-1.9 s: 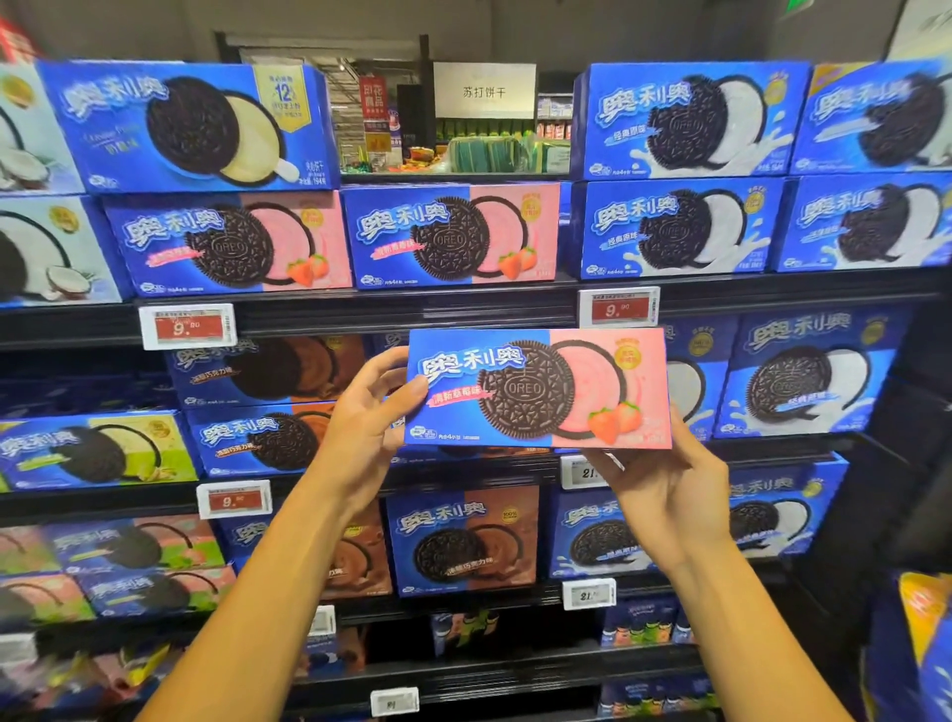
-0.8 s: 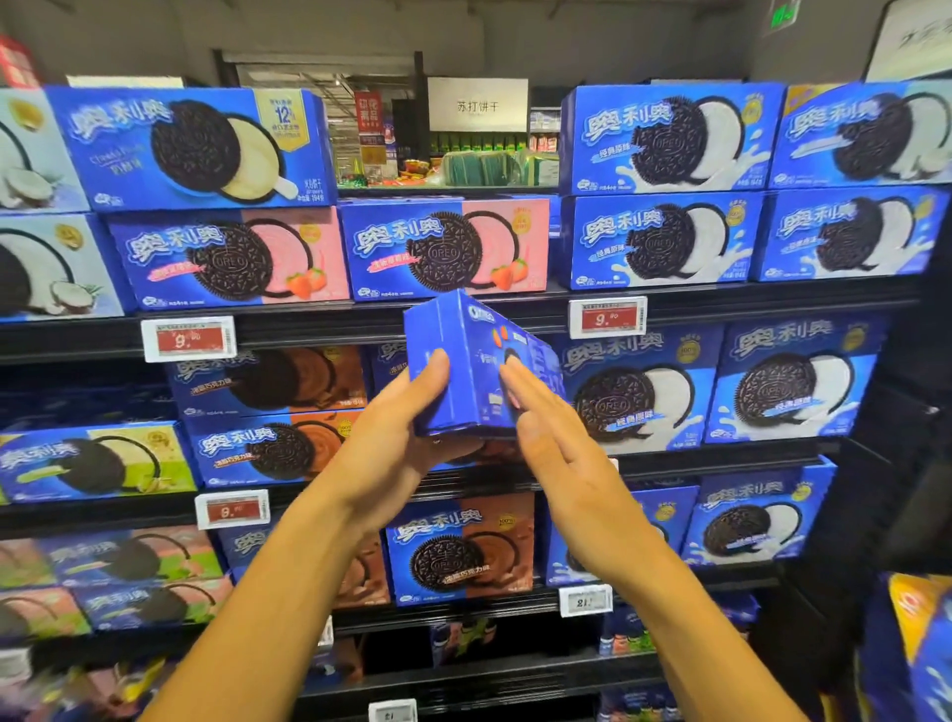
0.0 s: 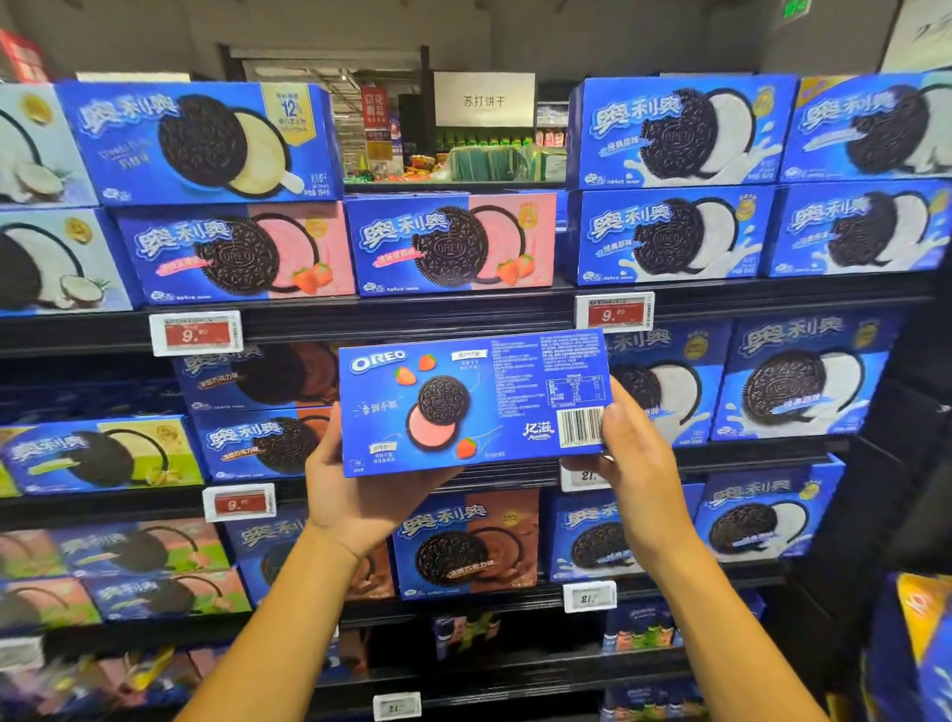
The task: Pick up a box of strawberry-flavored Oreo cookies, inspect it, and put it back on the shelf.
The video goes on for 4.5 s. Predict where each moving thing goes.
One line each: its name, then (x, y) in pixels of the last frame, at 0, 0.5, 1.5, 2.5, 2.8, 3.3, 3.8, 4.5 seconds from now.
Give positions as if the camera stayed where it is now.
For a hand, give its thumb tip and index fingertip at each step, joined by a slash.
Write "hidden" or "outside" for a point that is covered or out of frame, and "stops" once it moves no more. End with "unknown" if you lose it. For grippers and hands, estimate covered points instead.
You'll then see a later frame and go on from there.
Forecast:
pink and blue strawberry Oreo box: (476, 402) (475, 396) (491, 388) (461, 397) (456, 398) (467, 400) (489, 396) (502, 396)
left hand: (367, 403)/(434, 387) (371, 394)/(429, 383) (369, 379)/(423, 378) (344, 401)/(355, 367) (347, 406)/(345, 361) (346, 415)/(338, 368) (349, 402)/(359, 358) (366, 396)/(376, 358)
right hand: (604, 406)/(584, 370) (594, 403)/(579, 370) (602, 368)/(579, 369) (557, 436)/(575, 353) (554, 443)/(571, 364) (565, 445)/(589, 377) (566, 445)/(600, 380) (578, 450)/(598, 380)

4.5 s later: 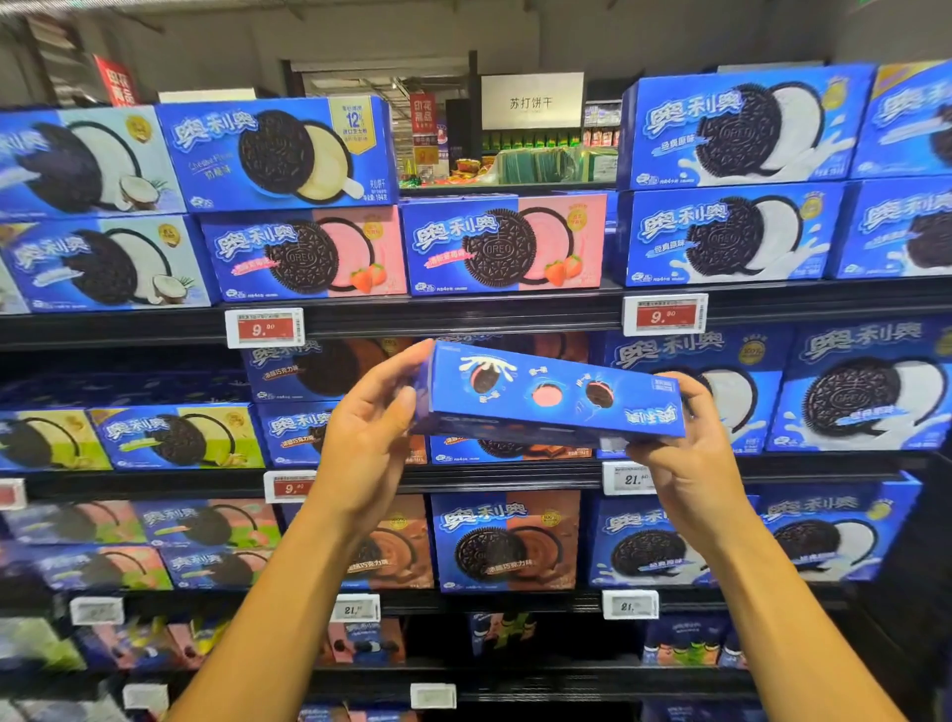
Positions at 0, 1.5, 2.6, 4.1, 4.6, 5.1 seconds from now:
pink and blue strawberry Oreo box: (547, 395) (462, 406) (503, 392) (340, 372) (420, 328) (511, 130)
left hand: (417, 390)/(427, 353) (360, 423)/(411, 415) (372, 415)/(387, 406) (215, 375)/(287, 355) (267, 314)/(304, 290) (406, 145)/(402, 123)
right hand: (623, 452)/(645, 382) (464, 433)/(504, 331) (622, 398)/(579, 379) (324, 451)/(295, 381) (515, 340)/(532, 288) (600, 145)/(621, 94)

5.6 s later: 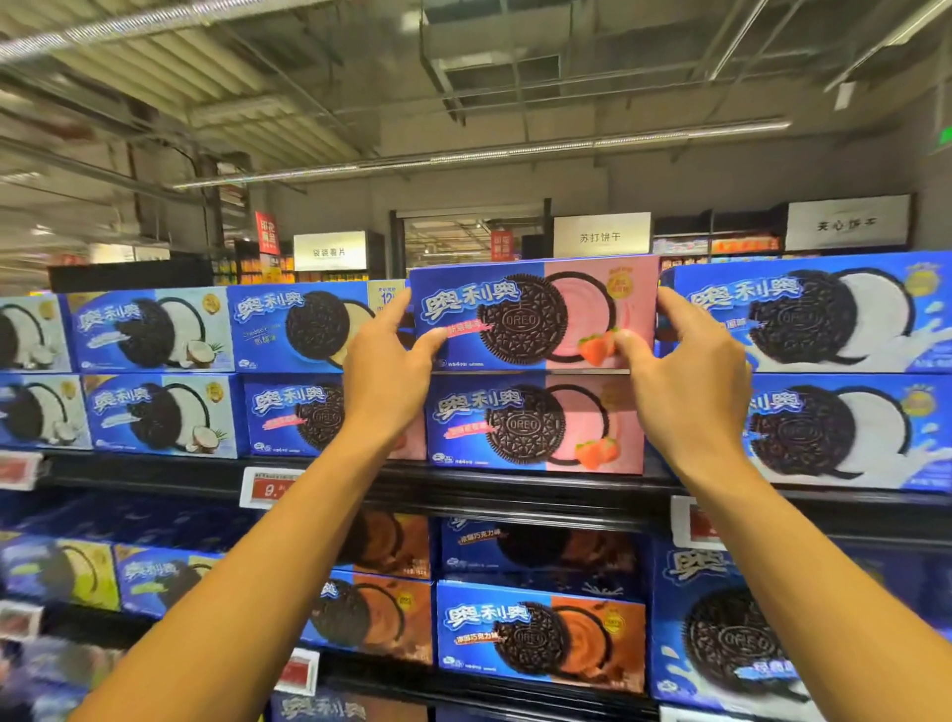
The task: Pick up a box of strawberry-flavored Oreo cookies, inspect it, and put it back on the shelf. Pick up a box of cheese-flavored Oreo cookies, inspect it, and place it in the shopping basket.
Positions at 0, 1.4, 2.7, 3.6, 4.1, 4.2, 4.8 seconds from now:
blue cheese Oreo box: (317, 326) (317, 326) (226, 259) (278, 474) (383, 553) (399, 568) (416, 585)
left hand: (444, 323)/(433, 290) (213, 285)/(205, 261) (172, 230)/(167, 203) (171, 456)/(204, 417) (206, 560)/(239, 495) (215, 575)/(255, 503) (202, 578)/(247, 501)
right hand: (619, 330)/(637, 307) (380, 271)/(397, 206) (269, 212)/(301, 175) (412, 459)/(440, 398) (559, 531)/(565, 481) (579, 548)/(580, 496) (615, 580)/(591, 512)

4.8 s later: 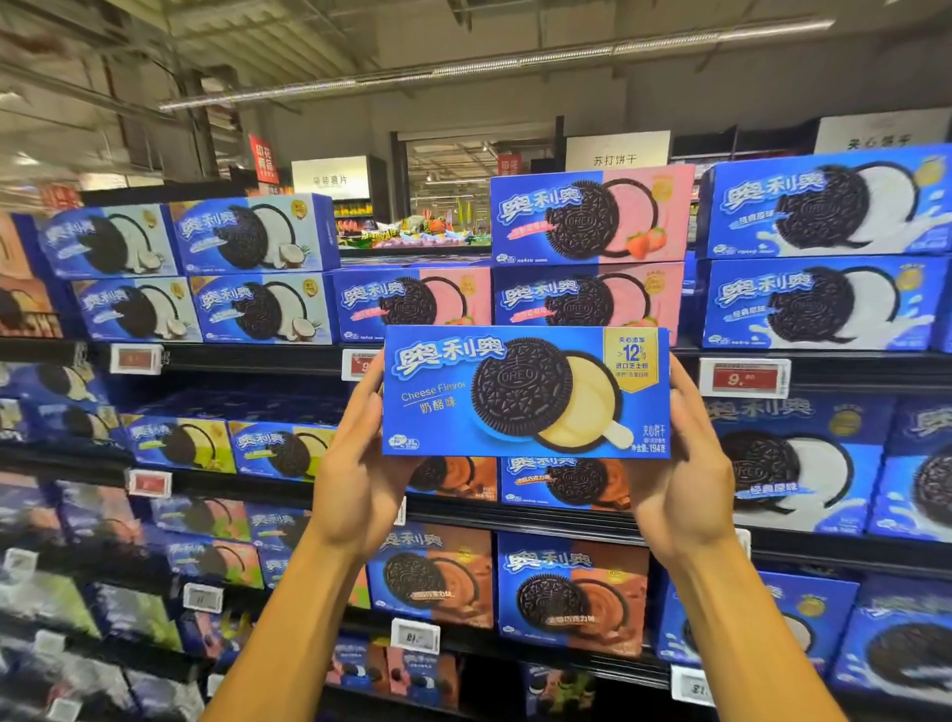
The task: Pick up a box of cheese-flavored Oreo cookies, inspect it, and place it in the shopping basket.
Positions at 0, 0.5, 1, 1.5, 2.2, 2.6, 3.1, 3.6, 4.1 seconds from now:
blue cheese Oreo box: (527, 392) (498, 391) (494, 414) (491, 419) (474, 409) (425, 405) (456, 426) (496, 435) (494, 450)
left hand: (376, 390)/(390, 346) (368, 406)/(371, 361) (368, 421)/(378, 387) (371, 425)/(385, 394) (443, 424)/(452, 402) (374, 408)/(428, 398) (357, 424)/(421, 404) (377, 440)/(387, 414) (367, 455)/(382, 420)
right hand: (666, 389)/(647, 349) (626, 396)/(605, 369) (603, 428)/(568, 403) (597, 430)/(565, 405) (531, 408)/(514, 382) (455, 427)/(441, 396) (564, 432)/(547, 403) (601, 444)/(603, 413) (601, 463)/(595, 433)

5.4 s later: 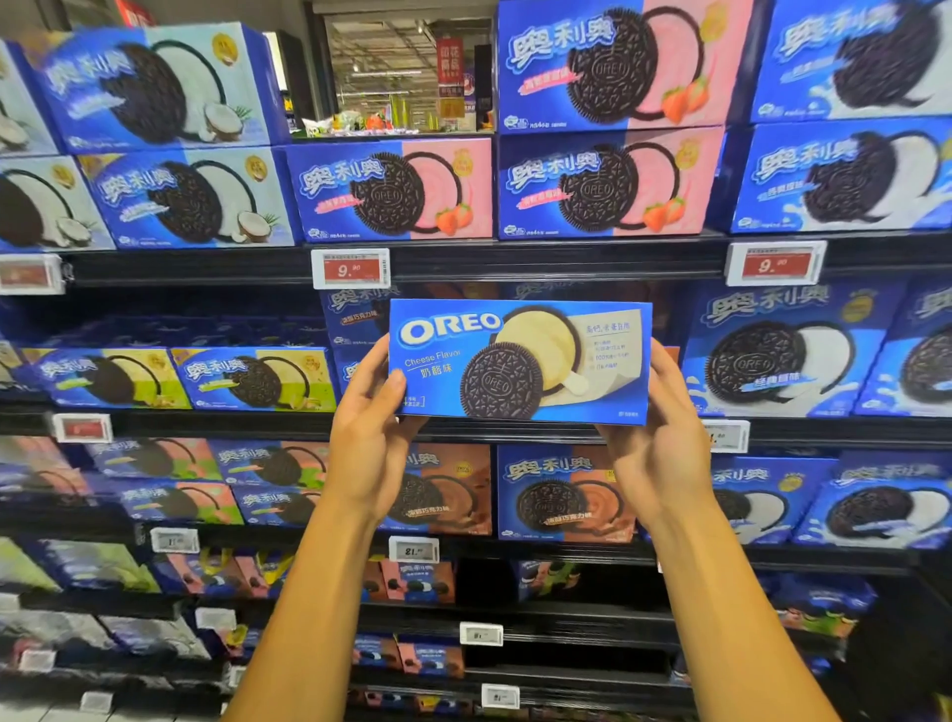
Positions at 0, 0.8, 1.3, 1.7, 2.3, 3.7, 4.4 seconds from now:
blue cheese Oreo box: (519, 362) (483, 343) (489, 350) (508, 362) (522, 363) (545, 397) (533, 389)
left hand: (403, 373)/(399, 336) (437, 365)/(446, 359) (374, 355)/(381, 329) (389, 388)/(380, 349) (462, 380)/(453, 344) (526, 468)/(498, 373) (503, 500)/(486, 404)
right hand: (636, 368)/(628, 335) (493, 351)/(504, 304) (609, 354)/(602, 326) (631, 367)/(610, 338) (577, 402)/(559, 383) (594, 354)/(583, 325) (601, 303)/(595, 285)

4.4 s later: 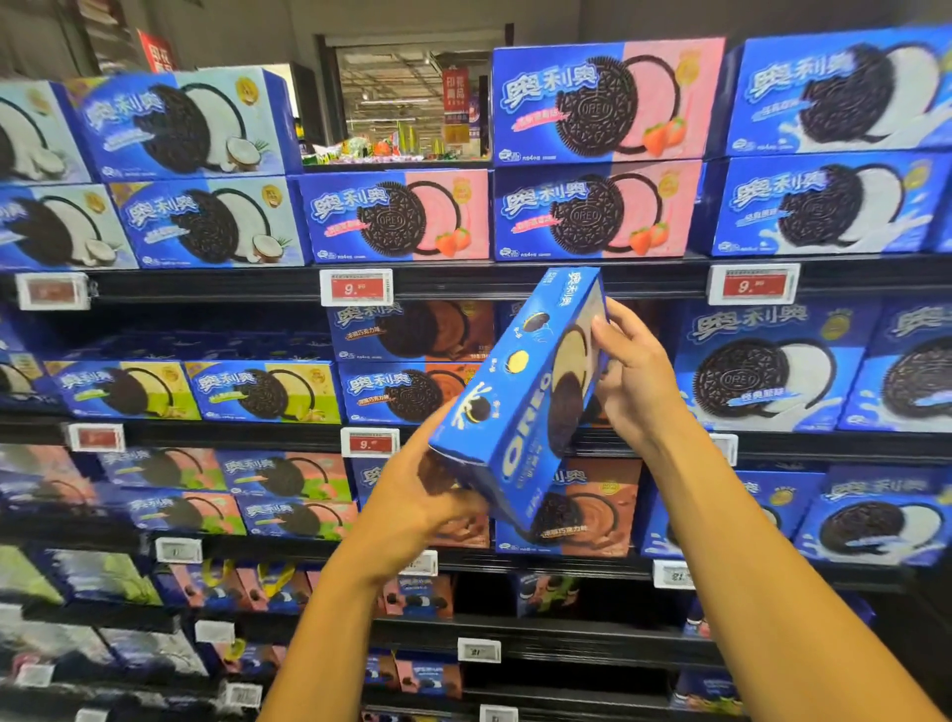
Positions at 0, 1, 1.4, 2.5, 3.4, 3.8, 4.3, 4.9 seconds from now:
blue cheese Oreo box: (524, 399) (516, 341) (497, 319) (466, 338) (479, 359) (480, 364) (475, 364) (482, 350)
left hand: (494, 501)/(479, 412) (393, 366)/(401, 340) (484, 332)/(505, 304) (345, 369)/(371, 335) (354, 357)/(402, 347) (364, 365)/(408, 352) (381, 385)/(365, 317) (374, 382)/(333, 297)
right hand: (589, 320)/(583, 303) (651, 333)/(591, 321) (567, 306)/(510, 321) (594, 351)/(587, 309) (617, 324)/(570, 340) (618, 329)/(573, 339) (595, 359)/(577, 327) (577, 380)/(586, 335)

